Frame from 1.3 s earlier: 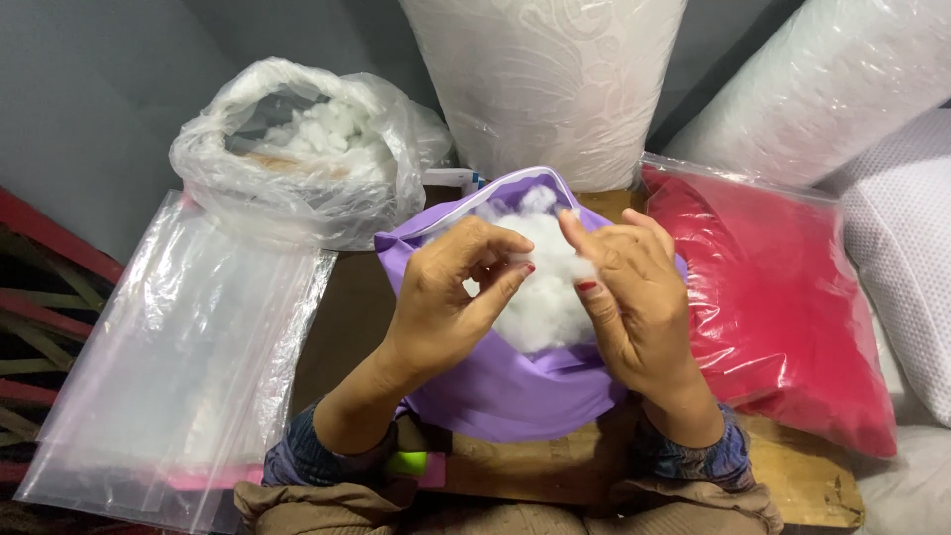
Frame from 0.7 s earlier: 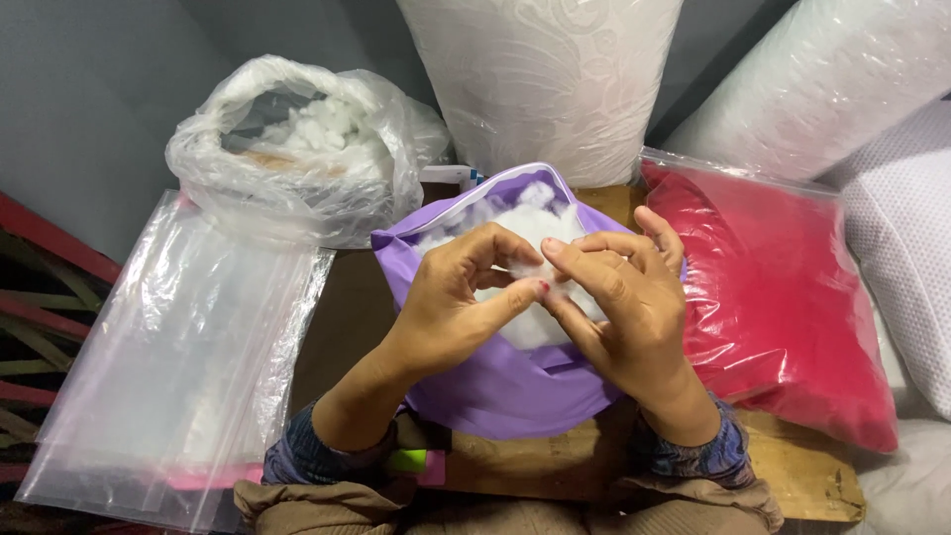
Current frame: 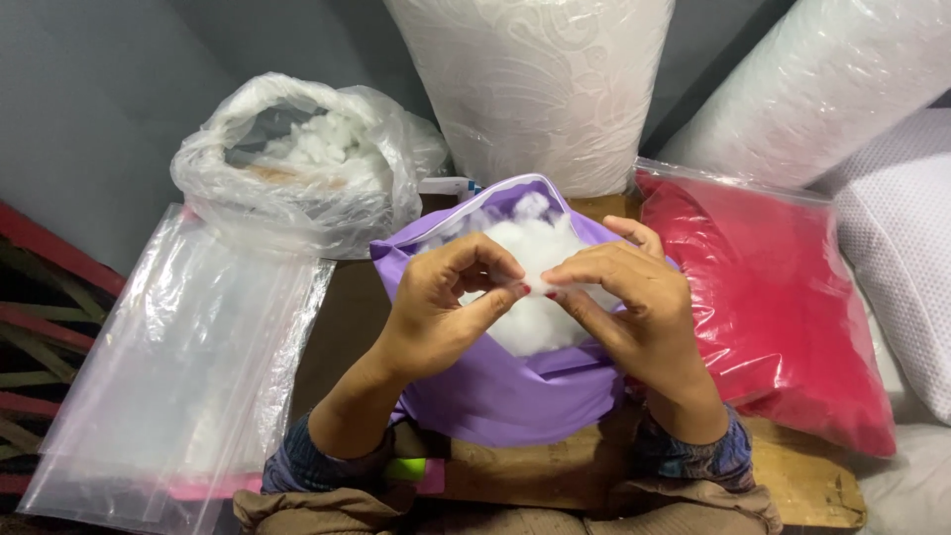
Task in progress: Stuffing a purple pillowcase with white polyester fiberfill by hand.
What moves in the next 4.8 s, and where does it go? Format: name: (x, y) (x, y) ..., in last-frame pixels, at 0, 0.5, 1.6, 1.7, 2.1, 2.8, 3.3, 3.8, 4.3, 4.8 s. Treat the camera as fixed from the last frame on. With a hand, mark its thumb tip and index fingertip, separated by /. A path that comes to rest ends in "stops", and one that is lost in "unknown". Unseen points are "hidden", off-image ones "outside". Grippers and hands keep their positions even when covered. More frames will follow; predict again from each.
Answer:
white polyester fiberfill: (535, 284) (533, 278) (521, 280) (522, 283) (538, 281) (528, 280) (521, 269) (535, 272) (540, 274) (543, 281)
left hand: (526, 291)/(518, 280) (452, 242)/(443, 239) (484, 254)/(479, 244) (480, 252)/(481, 250) (518, 275)/(505, 281) (517, 294)/(500, 281) (501, 286)/(501, 293) (508, 267)/(505, 274) (536, 287)/(540, 269) (506, 284)/(518, 288)
right hand: (550, 285)/(548, 282) (639, 261)/(640, 258) (531, 324)/(522, 296) (545, 305)/(539, 279) (565, 272)/(565, 272) (563, 270)/(567, 269) (544, 295)/(541, 269) (538, 322)/(559, 255) (552, 282)/(562, 278) (587, 279)/(597, 281)

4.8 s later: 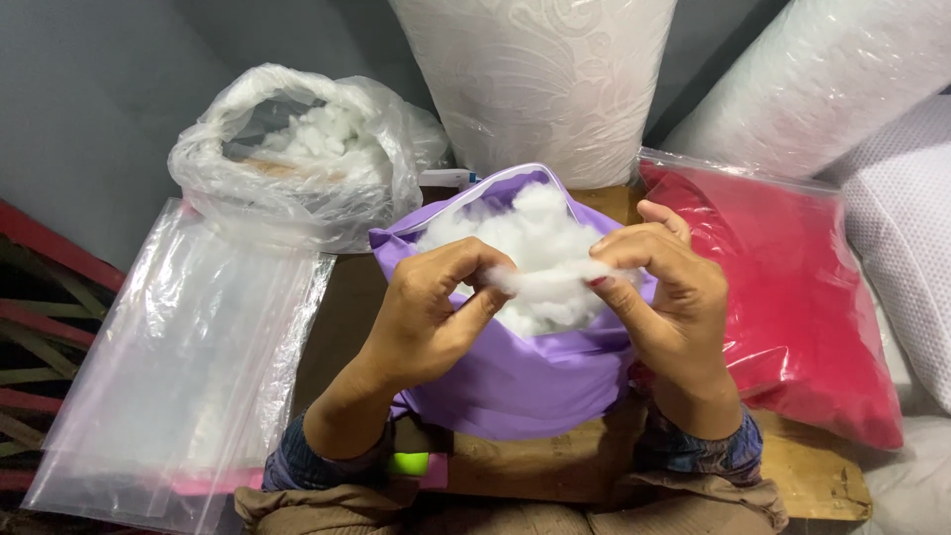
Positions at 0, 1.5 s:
left hand: (506, 280)/(518, 284) (538, 269)/(544, 260)
right hand: (589, 274)/(599, 276) (578, 286)/(573, 248)

